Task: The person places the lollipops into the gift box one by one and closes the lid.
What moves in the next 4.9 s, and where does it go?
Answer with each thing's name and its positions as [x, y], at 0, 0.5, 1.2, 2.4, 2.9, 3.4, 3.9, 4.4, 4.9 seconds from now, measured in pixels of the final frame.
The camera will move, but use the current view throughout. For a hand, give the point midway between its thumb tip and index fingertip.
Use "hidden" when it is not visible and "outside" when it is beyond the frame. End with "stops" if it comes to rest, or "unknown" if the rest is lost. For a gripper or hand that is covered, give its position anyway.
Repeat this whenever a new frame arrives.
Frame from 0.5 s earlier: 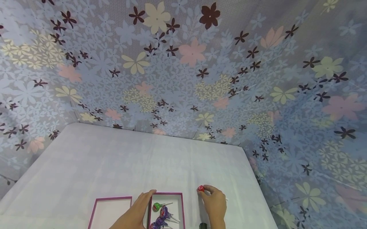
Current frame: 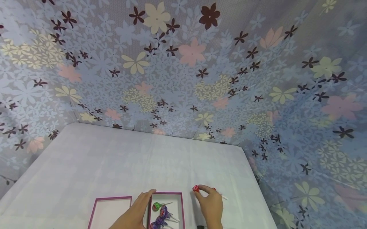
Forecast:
red lollipop: [196, 188] [190, 188] [184, 188] [173, 192] [170, 194] [168, 195] [166, 196] [164, 201] [164, 203]
right hand: [200, 188] [195, 187] [188, 187] [177, 191] [175, 194] [172, 195] [170, 196] [168, 200] [167, 202]

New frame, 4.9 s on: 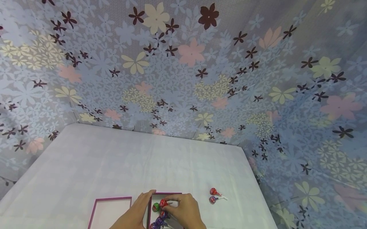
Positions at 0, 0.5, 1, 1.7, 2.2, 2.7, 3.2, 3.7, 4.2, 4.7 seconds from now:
right hand: [167, 203] [167, 204] [167, 204] [167, 204] [168, 203] [168, 202] [169, 201] [170, 201] [175, 197] [182, 195]

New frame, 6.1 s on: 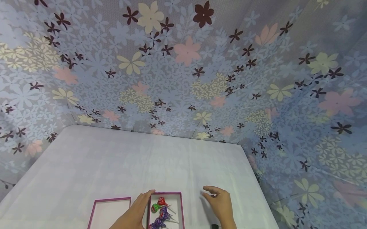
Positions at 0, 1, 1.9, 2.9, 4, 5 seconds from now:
right hand: [207, 190] [211, 191] [213, 192] [215, 195] [216, 197] [213, 197]

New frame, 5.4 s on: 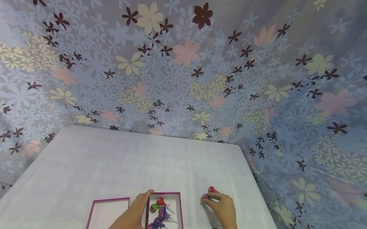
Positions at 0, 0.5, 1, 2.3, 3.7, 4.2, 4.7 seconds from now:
purple lollipop: [205, 197] [200, 197] [197, 195] [183, 194] [165, 201] [164, 201] [162, 202]
right hand: [209, 196] [203, 196] [201, 195] [187, 193] [169, 200] [167, 201] [165, 201]

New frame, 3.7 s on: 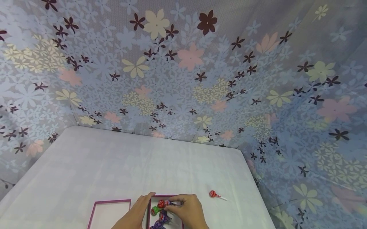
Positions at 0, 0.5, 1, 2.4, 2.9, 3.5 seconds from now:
purple lollipop: [167, 203] [166, 203] [164, 204] [163, 210] stops
right hand: [171, 202] [169, 203] [167, 204] [166, 211] stops

